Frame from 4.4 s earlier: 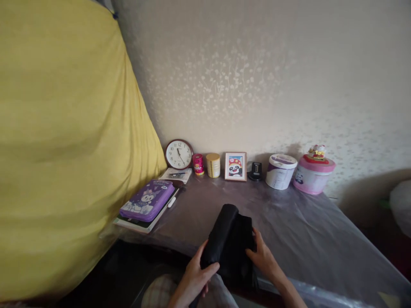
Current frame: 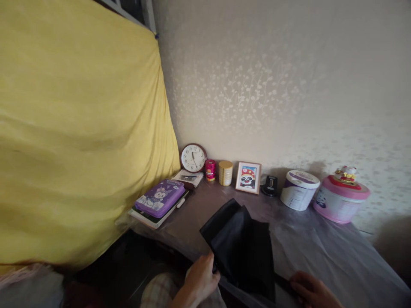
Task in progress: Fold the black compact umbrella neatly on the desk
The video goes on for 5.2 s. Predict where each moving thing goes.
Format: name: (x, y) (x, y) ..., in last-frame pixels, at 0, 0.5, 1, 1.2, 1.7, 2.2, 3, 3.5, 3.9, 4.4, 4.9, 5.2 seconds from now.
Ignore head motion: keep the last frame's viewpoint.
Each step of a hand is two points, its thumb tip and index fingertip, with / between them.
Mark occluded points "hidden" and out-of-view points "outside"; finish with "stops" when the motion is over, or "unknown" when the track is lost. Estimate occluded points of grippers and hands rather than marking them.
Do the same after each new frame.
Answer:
black compact folding umbrella: (238, 249) (239, 250) (240, 251) (242, 252) (242, 256) (240, 259) (241, 260) (242, 260) stops
left hand: (219, 274)/(218, 252) (217, 278)/(213, 254) (218, 279)/(215, 255) (219, 282)/(217, 254) (217, 283)/(217, 253) (214, 284)/(215, 252) (217, 285)/(214, 251) (220, 288)/(215, 248) (218, 295)/(224, 258) (219, 296)/(217, 252) (220, 292)/(232, 260) (222, 292)/(227, 259)
right hand: (287, 282)/(292, 290) (296, 284)/(292, 283) (300, 283)/(297, 282) (301, 285)/(297, 281) (296, 269)/(294, 266) (239, 225)/(231, 217) (238, 225)/(229, 223) (237, 221)/(234, 222) (226, 221)/(225, 223) (224, 224)/(225, 226) stops

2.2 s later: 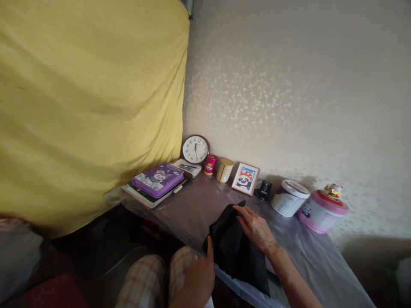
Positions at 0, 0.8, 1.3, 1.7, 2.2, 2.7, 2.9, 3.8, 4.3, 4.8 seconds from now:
left hand: (207, 267)/(209, 239) (209, 268)/(209, 237) (212, 271)/(211, 235) (209, 277)/(217, 245) (210, 278)/(213, 238) (210, 275)/(225, 248) (212, 275)/(221, 246) (210, 272)/(218, 247) (211, 274)/(218, 248) unknown
right hand: (240, 216)/(233, 208) (239, 216)/(230, 214) (239, 212)/(234, 213) (225, 212)/(222, 214) (222, 214)/(222, 217) (220, 215)/(221, 218) (220, 215)/(220, 219) (240, 208)/(238, 205) (238, 206)/(236, 208) (264, 218)/(261, 216)

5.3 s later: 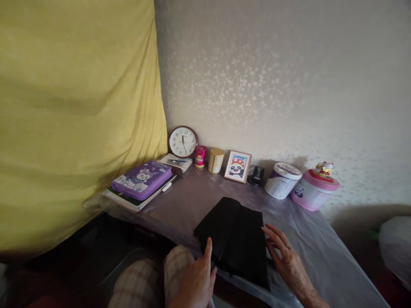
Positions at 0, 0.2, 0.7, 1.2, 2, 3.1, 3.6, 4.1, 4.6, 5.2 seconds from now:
right hand: (269, 243)/(262, 228) (269, 246)/(257, 233) (267, 245)/(255, 237) (246, 220)/(238, 216) (218, 213)/(212, 213) (214, 213)/(211, 214) (213, 213)/(210, 214) (216, 228)/(212, 227) (231, 207)/(225, 203) (226, 215)/(220, 211)

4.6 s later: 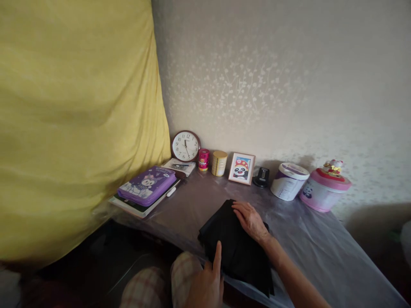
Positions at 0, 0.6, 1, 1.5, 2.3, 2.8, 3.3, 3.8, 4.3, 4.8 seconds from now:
black compact folding umbrella: (234, 243) (233, 243) (233, 243) (234, 242) (235, 242) (235, 240) (231, 238) stops
left hand: (216, 277)/(218, 243) (218, 277)/(217, 242) (220, 277)/(216, 242) (218, 278)/(217, 242) (218, 279)/(217, 242) (217, 280)/(217, 242) (219, 277)/(215, 240) (219, 277)/(213, 244) (218, 276)/(215, 248) (217, 276)/(206, 242)
right hand: (236, 210)/(230, 207) (231, 219)/(225, 215) (246, 216)/(242, 212) (278, 248)/(273, 241) (270, 256)/(264, 246) (269, 256)/(258, 241) (250, 225)/(242, 221) (224, 214)/(219, 215) (223, 223)/(218, 222) (216, 249)/(212, 234)

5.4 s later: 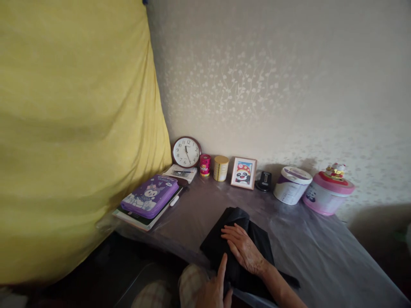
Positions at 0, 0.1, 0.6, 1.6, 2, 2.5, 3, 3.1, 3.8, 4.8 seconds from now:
left hand: (226, 293)/(223, 256) (226, 293)/(222, 255) (225, 292)/(222, 254) (226, 291)/(222, 255) (226, 291)/(222, 255) (226, 291)/(222, 255) (227, 291)/(223, 255) (227, 291)/(223, 254) (224, 280)/(218, 249) (225, 284)/(222, 250)
right hand: (229, 242)/(220, 237) (231, 234)/(222, 230) (238, 216)/(233, 210) (279, 265)/(273, 258) (275, 272)/(270, 261) (271, 273)/(263, 258) (275, 267)/(262, 254) (274, 264)/(261, 254) (247, 227)/(237, 224) (223, 226)/(220, 228)

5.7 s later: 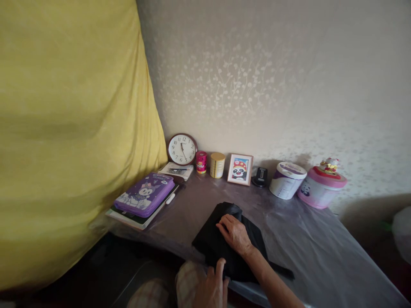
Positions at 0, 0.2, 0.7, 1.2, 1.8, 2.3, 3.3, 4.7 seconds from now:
left hand: (222, 279)/(224, 261) (222, 279)/(224, 257) (223, 279)/(223, 250) stops
right hand: (219, 223)/(220, 227) (219, 223)/(220, 227) (223, 216)/(220, 218) (238, 209)/(233, 206) (240, 214)/(235, 209) (263, 234)/(259, 231) (266, 242)/(264, 236) (245, 221)/(243, 214)

